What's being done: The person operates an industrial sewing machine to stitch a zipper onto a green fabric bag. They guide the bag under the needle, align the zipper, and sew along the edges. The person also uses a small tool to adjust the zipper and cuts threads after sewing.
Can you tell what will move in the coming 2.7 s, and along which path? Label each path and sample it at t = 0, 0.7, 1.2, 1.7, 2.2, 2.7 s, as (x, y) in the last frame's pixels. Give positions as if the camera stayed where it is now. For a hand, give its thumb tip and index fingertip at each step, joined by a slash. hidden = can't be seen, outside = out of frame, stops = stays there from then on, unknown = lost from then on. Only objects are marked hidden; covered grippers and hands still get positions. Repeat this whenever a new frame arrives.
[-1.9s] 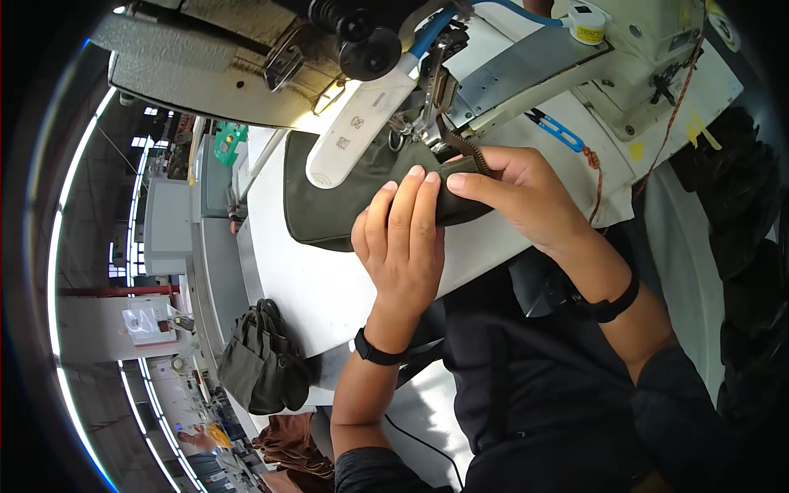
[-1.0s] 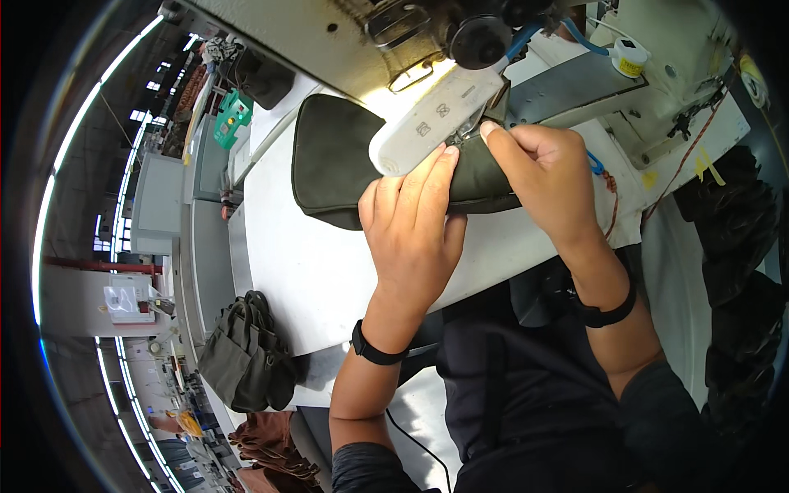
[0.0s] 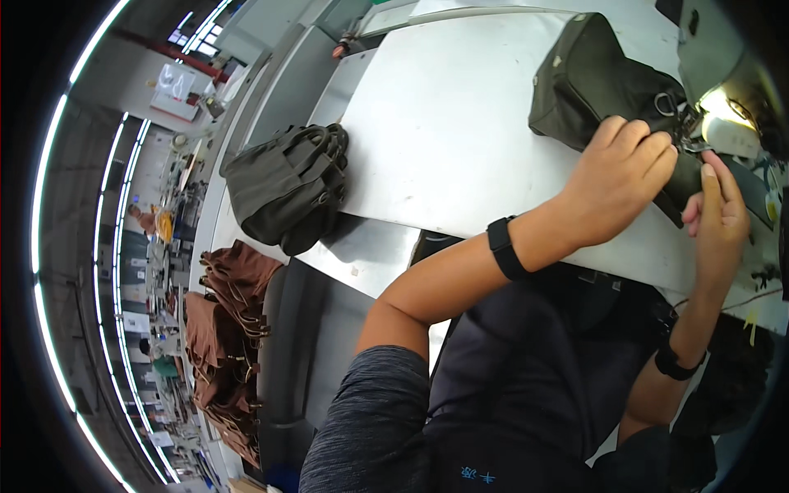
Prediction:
olive green zippered fabric bag: (610, 99) (627, 94) (614, 105) stops
left hand: (652, 178)/(671, 151) (635, 167)/(662, 155) (634, 187)/(663, 163) (626, 192)/(666, 155) stops
right hand: (704, 167)/(700, 155) (704, 165)/(695, 151) (685, 162)/(692, 151) (684, 181)/(684, 161) (680, 180)/(682, 162) (680, 175)/(683, 159)

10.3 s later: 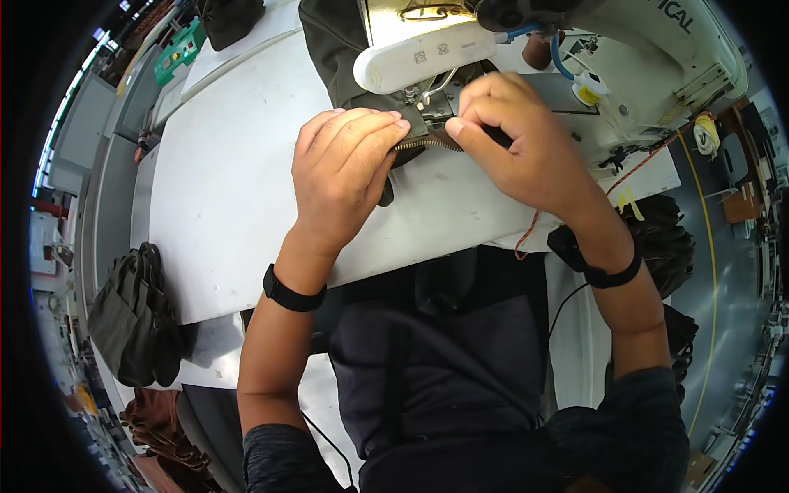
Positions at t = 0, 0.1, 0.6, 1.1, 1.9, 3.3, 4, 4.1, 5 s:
olive green zippered fabric bag: (376, 101) (374, 100) (375, 98) (369, 98) (350, 92) (346, 81) (358, 79) (356, 75) (349, 66)
left hand: (388, 142)/(402, 125) (384, 141)/(400, 126) (372, 135)/(401, 112) (369, 134)/(402, 117) (378, 144)/(403, 121) (380, 132)/(397, 120) stops
right hand: (451, 129)/(471, 131) (449, 122)/(473, 129) (430, 91)/(456, 109) (433, 92)/(453, 103) (423, 126)/(413, 147) (438, 116)/(414, 142) unknown

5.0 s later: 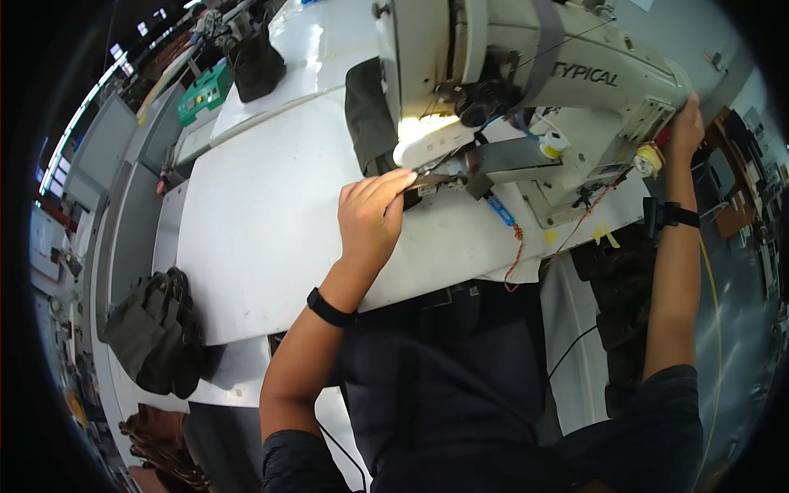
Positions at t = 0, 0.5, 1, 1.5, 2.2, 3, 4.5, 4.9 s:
olive green zippered fabric bag: (374, 138) (370, 125) (381, 127) (370, 108) (266, 205) (261, 209) (293, 240) (293, 240)
blue thread snips: (499, 208) (496, 204) (493, 201) (490, 198) (388, 225) (365, 228) (478, 218) (476, 220)
left hand: (400, 193)/(409, 180) (399, 234)/(405, 167) (390, 192)/(413, 151) (371, 146)/(389, 123) (315, 253)/(327, 217) (310, 258)/(321, 231) (228, 315)/(219, 270) (186, 234)/(201, 208)
right hand: (689, 98)/(680, 98) (468, 194)/(457, 172) (461, 187)/(444, 180) (495, 206)/(494, 191) (394, 234)/(395, 229) (365, 233)/(368, 232) (461, 214)/(467, 209) (461, 216)/(467, 210)

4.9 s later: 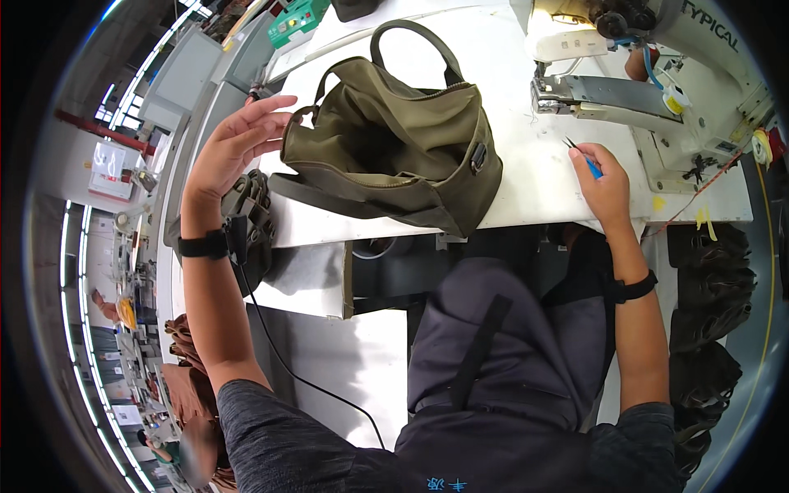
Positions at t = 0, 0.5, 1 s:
left hand: (271, 125)/(292, 103) (306, 158)/(317, 106) (314, 148)/(324, 89)

